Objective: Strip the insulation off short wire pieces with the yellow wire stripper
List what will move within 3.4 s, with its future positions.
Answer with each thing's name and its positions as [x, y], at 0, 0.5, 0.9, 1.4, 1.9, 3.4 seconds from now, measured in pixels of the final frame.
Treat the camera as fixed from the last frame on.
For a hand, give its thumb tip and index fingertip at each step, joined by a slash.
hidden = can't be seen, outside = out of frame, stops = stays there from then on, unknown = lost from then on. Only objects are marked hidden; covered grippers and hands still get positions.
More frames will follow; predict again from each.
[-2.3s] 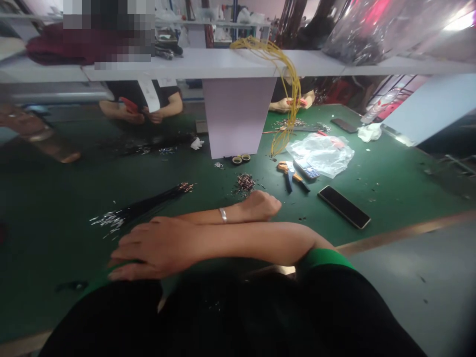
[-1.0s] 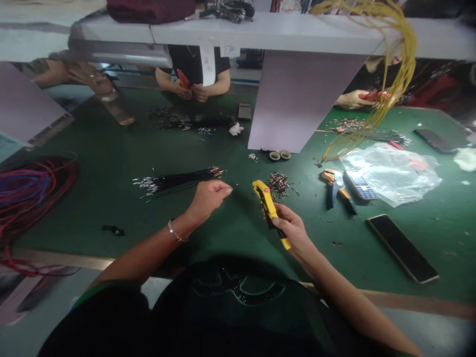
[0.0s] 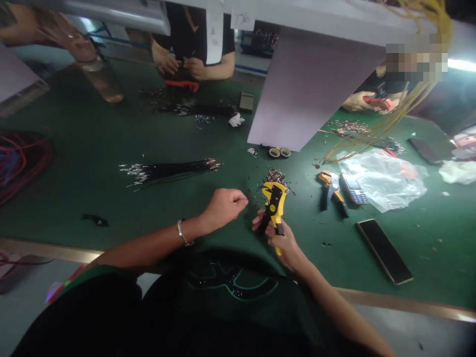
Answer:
yellow and black wire stripper: [274, 207] [264, 201] [254, 201] [261, 201] stops
right hand: [269, 243]/[260, 215] [264, 230]/[254, 211] [256, 222]/[256, 198] [259, 226]/[253, 209] [259, 224]/[258, 201] [253, 222]/[253, 217]

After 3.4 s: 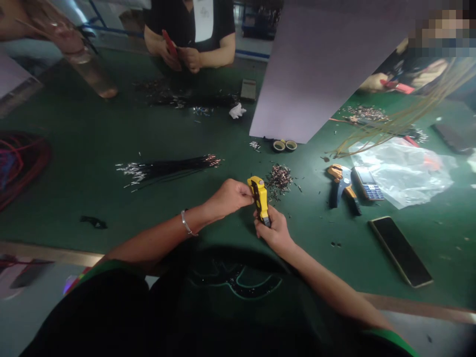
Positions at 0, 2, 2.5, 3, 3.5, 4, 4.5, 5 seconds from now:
yellow and black wire stripper: [261, 201] [273, 258] [355, 244] [346, 229] [302, 234] [283, 229] [318, 229] [306, 218]
left hand: [252, 200]/[252, 203] [230, 203]/[230, 205] [227, 213]/[227, 212] [233, 213]/[234, 211] [253, 228]/[252, 200] [231, 227]/[238, 217] unknown
right hand: [255, 222]/[255, 217] [280, 292]/[260, 263] [344, 271]/[339, 247] [336, 256]/[329, 233] [290, 256]/[287, 234] [272, 252]/[267, 232] [302, 249]/[300, 227] [292, 242]/[286, 220]

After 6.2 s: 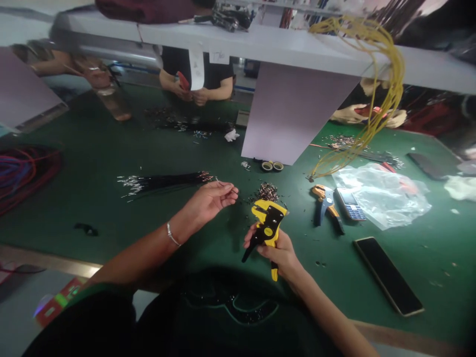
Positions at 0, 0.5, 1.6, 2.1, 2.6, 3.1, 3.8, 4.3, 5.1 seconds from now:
short black wire piece: [219, 183] [227, 190] stops
left hand: [233, 187]/[233, 187] [238, 195]/[238, 194] stops
right hand: [258, 249]/[256, 230] [253, 254]/[251, 233] [250, 258]/[244, 235] [250, 252]/[244, 229] [253, 249]/[243, 226] [252, 250]/[242, 228] [254, 253]/[242, 232] [253, 253]/[244, 236] [247, 250]/[246, 243]

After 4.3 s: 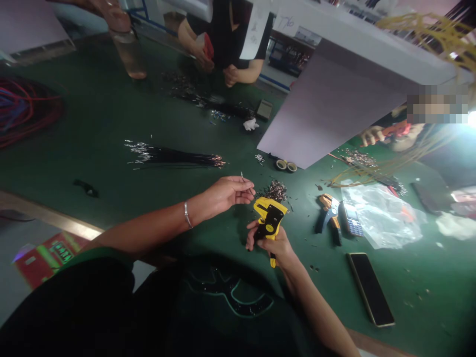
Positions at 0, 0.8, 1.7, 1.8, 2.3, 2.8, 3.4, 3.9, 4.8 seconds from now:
yellow and black wire stripper: [270, 223] [268, 225] [263, 227] [261, 229] [259, 230] [266, 217] [264, 218] [261, 224] [263, 221]
short black wire piece: [243, 179] [243, 180] [251, 176] [252, 175] [255, 179] [249, 170] [245, 175] [246, 176] [249, 178]
right hand: [258, 245]/[251, 228] [254, 242]/[251, 235] [246, 242]/[249, 238] [245, 243]/[248, 239] [246, 246]/[247, 241] [254, 239]/[253, 232] [255, 239]/[254, 233] [252, 248]/[251, 242] [253, 243]/[253, 237]

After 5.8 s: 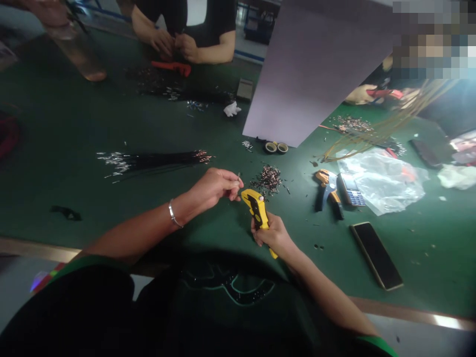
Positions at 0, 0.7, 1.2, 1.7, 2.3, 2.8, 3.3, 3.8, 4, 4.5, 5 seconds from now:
yellow and black wire stripper: [258, 212] [271, 207] [273, 206] [269, 207] [257, 216] [257, 222] [244, 235] [241, 238] [243, 236] [242, 232] [242, 223]
short black wire piece: [239, 179] [225, 181] stops
left hand: [241, 185]/[243, 187] [234, 167]/[238, 165] [233, 176]/[227, 183] [264, 226]/[257, 235] [267, 280]/[263, 278] [259, 285]/[253, 280] [251, 294]/[242, 281] [246, 300]/[242, 283] [257, 294]/[246, 284] [259, 292]/[246, 284] [266, 303]/[254, 303]
right hand: [258, 236]/[255, 229] [264, 231]/[264, 224] [265, 229]/[266, 223] [262, 230]/[261, 226] [257, 236]/[252, 230] [250, 242]/[250, 239] [246, 252]/[246, 251] [247, 255]/[242, 252] [246, 254]/[243, 251] [245, 252]/[244, 250] [251, 250]/[248, 243]

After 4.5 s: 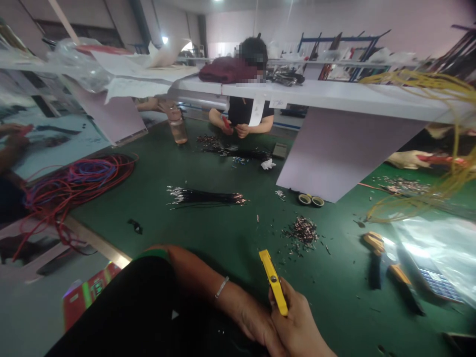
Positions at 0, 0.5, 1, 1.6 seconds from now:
yellow and black wire stripper: [274, 282] [274, 269] [285, 266] [294, 269]
right hand: [276, 311]/[274, 306] [284, 309]/[281, 297] [287, 300]/[282, 287] [293, 300]/[286, 287]

